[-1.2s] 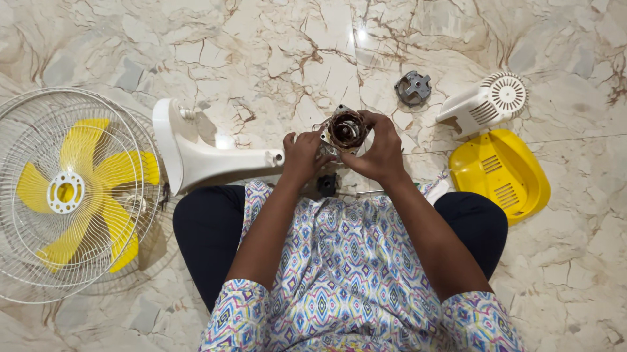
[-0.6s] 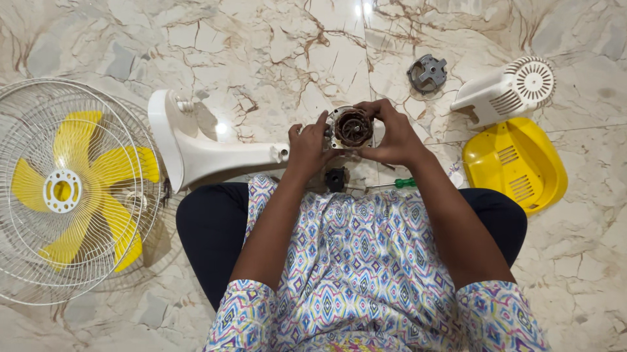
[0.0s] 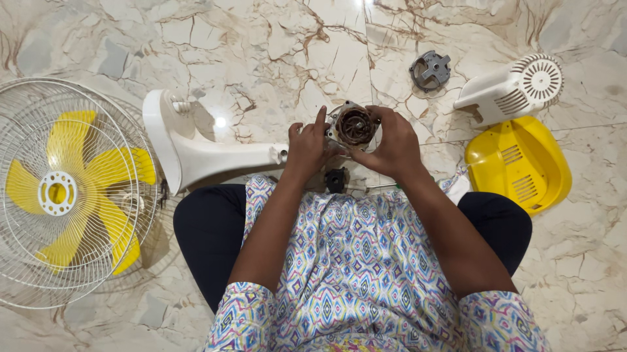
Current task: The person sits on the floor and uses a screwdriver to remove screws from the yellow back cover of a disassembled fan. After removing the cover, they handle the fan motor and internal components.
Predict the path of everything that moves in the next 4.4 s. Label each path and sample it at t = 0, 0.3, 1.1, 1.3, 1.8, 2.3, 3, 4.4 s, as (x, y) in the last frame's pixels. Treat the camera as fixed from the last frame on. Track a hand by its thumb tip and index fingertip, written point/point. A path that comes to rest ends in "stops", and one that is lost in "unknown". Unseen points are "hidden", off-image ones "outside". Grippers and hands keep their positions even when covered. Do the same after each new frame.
fan motor with white round plate: (353, 127) (354, 128) (348, 141) (348, 139) (349, 142) (345, 146) (337, 153) (345, 178)
white fan stand with buttons: (195, 153) (195, 153) (195, 153) (195, 153) (195, 153) (193, 164) (184, 165) (197, 142)
left hand: (343, 153)/(322, 107) (339, 151)/(322, 107) (323, 144)/(329, 115) (322, 143)/(330, 115) (332, 165)/(331, 111) (330, 168)/(325, 131) (314, 165)/(317, 132) (324, 168)/(335, 159)
right hand: (351, 149)/(372, 111) (342, 149)/(374, 112) (348, 167)/(356, 114) (347, 167)/(354, 120) (345, 165)/(356, 124) (347, 164)/(358, 129) (368, 136)/(360, 117) (355, 147)/(349, 145)

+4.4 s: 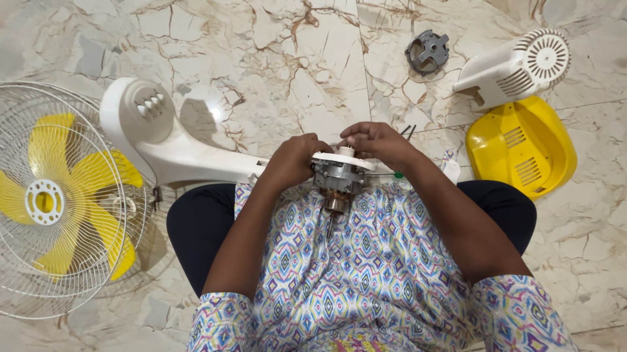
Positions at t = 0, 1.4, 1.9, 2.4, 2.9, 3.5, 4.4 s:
fan motor with white round plate: (340, 175) (341, 174) (341, 173) (348, 142) (343, 137) (329, 112) (337, 129)
white fan stand with buttons: (176, 152) (175, 157) (176, 160) (161, 170) (158, 170) (144, 162) (159, 165)
left hand: (317, 166)/(329, 156) (314, 172)/(332, 156) (315, 169)/(334, 153) (313, 152)/(333, 133) (314, 147)/(329, 121) (306, 125)/(320, 105) (316, 136)/(328, 110)
right hand: (349, 141)/(343, 138) (350, 139)/(350, 137) (382, 138)/(356, 155) (367, 157)/(351, 130) (359, 150)/(343, 126) (351, 133)/(340, 115) (357, 149)/(345, 127)

